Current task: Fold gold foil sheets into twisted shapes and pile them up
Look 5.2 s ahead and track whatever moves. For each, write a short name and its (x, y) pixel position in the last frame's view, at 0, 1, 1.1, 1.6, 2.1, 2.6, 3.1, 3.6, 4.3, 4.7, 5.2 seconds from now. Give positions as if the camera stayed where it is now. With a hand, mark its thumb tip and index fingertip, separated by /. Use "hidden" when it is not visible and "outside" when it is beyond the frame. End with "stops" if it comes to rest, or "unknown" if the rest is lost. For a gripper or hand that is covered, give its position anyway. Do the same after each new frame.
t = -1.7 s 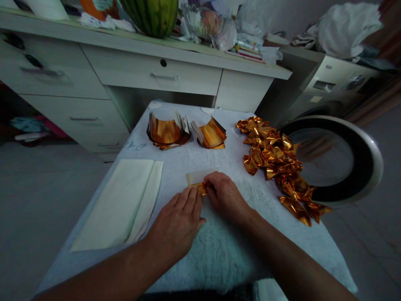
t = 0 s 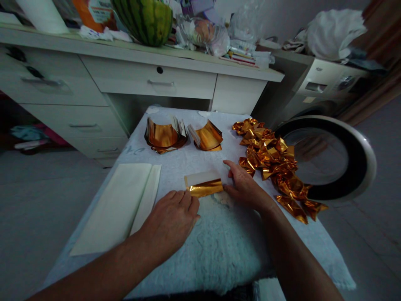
left hand: (193, 213)/(193, 207) (189, 191)/(195, 192) (189, 191)/(197, 191) (196, 189)/(202, 184) (201, 201)/(202, 198) (201, 195)/(201, 199) (201, 192)/(201, 196) (200, 193)/(199, 196) (197, 193)/(206, 191) stops
right hand: (229, 186)/(224, 163) (219, 191)/(212, 189) (220, 190)/(213, 189) (215, 190)/(208, 192) (208, 198)/(206, 198) (213, 194)/(212, 195) (212, 191)/(214, 195) (212, 191)/(215, 194) (212, 191)/(213, 189) (206, 193)/(212, 188) (214, 191)/(215, 177)

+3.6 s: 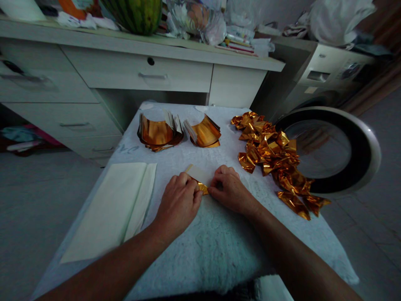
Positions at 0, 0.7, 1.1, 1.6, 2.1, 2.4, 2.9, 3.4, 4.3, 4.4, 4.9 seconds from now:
gold foil sheet with white backing: (201, 185) (201, 186) (201, 187) (202, 187) (202, 187) (202, 186) (195, 183) (195, 183) (197, 194) (197, 193) (198, 179)
left hand: (198, 191)/(198, 194) (196, 191)/(205, 189) (196, 191)/(206, 187) (194, 192)/(206, 187) (190, 195)/(205, 187) (189, 196)/(206, 189) (186, 181)/(182, 168) (186, 185)/(187, 165) (186, 187)/(196, 191) (188, 187)/(197, 190) (193, 185)/(199, 180)
right hand: (211, 189)/(214, 192) (211, 189)/(212, 187) (204, 191)/(211, 186) (213, 189)/(213, 174) (217, 189)/(212, 171) (221, 188)/(217, 172) (212, 189)/(213, 178) (208, 197)/(206, 197) (211, 189)/(206, 192) (213, 189)/(206, 193) (204, 195)/(204, 185)

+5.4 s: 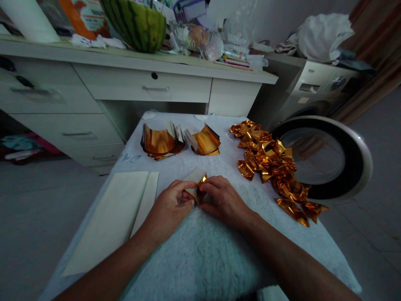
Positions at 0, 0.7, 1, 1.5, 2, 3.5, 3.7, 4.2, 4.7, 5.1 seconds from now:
left hand: (192, 199)/(197, 186) (193, 205)/(198, 205) (194, 205)/(199, 206) (192, 204)/(193, 207) (191, 200)/(192, 206) (189, 201)/(191, 204) (188, 201)/(196, 196) stops
right hand: (201, 204)/(198, 195) (208, 199)/(201, 196) (206, 200)/(203, 200) (203, 198)/(203, 200) (201, 196)/(202, 199) (201, 194)/(202, 196) (200, 194)/(201, 194) (197, 199)/(201, 193) (204, 195)/(197, 184) (210, 194)/(198, 183)

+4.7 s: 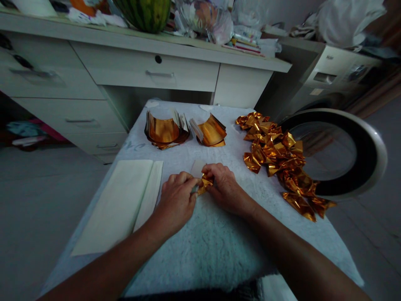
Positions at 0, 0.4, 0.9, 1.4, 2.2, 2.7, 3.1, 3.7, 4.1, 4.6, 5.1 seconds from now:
gold foil sheet with white backing: (202, 180) (202, 180) (203, 180) (203, 180) (201, 179) (204, 178) (205, 176) (204, 173) (204, 167) (206, 165) (201, 171)
left hand: (192, 193)/(202, 184) (192, 193)/(202, 185) (193, 194)/(202, 185) (192, 194)/(202, 185) (197, 188)/(191, 173) (199, 190)/(198, 176) (197, 186)/(196, 170) (190, 171)/(184, 170) (196, 177)/(196, 163) (199, 179)/(199, 167) (193, 176)/(195, 163)
right hand: (209, 186)/(202, 175) (215, 185)/(203, 173) (210, 187)/(204, 172) (218, 188)/(208, 174) (212, 176)/(204, 177) (216, 173)/(213, 167) (213, 175)/(212, 169) (211, 180)/(211, 179) (210, 175)/(213, 179) (209, 178)/(209, 177) (219, 193)/(215, 159)

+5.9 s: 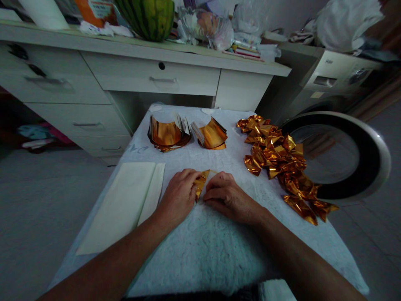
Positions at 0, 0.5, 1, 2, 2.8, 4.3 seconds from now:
left hand: (193, 186)/(205, 177) (195, 190)/(204, 177) (194, 193)/(203, 182) (198, 198)/(199, 196) stops
right hand: (205, 203)/(203, 205) (203, 195)/(203, 197) (205, 194)/(206, 196) (205, 193)/(206, 192) (211, 193)/(210, 196) (209, 194)/(209, 195)

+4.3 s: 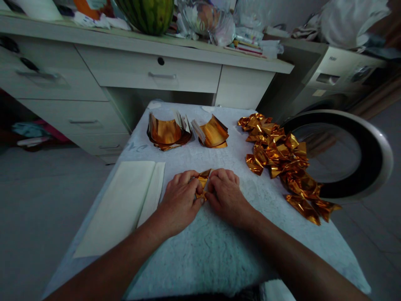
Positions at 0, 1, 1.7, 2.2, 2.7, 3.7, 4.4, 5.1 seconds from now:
left hand: (199, 197)/(200, 195) (197, 199)/(200, 195) (194, 201)/(201, 197) (189, 196)/(197, 190) (198, 193)/(199, 195) (190, 181)/(194, 182) (202, 194)/(208, 192) (209, 205)/(207, 194)
right hand: (210, 193)/(210, 194) (225, 191)/(216, 176) (219, 186)/(212, 165) (219, 176)/(217, 179) (216, 182)/(216, 181) (217, 184)/(213, 186) (225, 186)/(211, 190) (223, 197)/(217, 195)

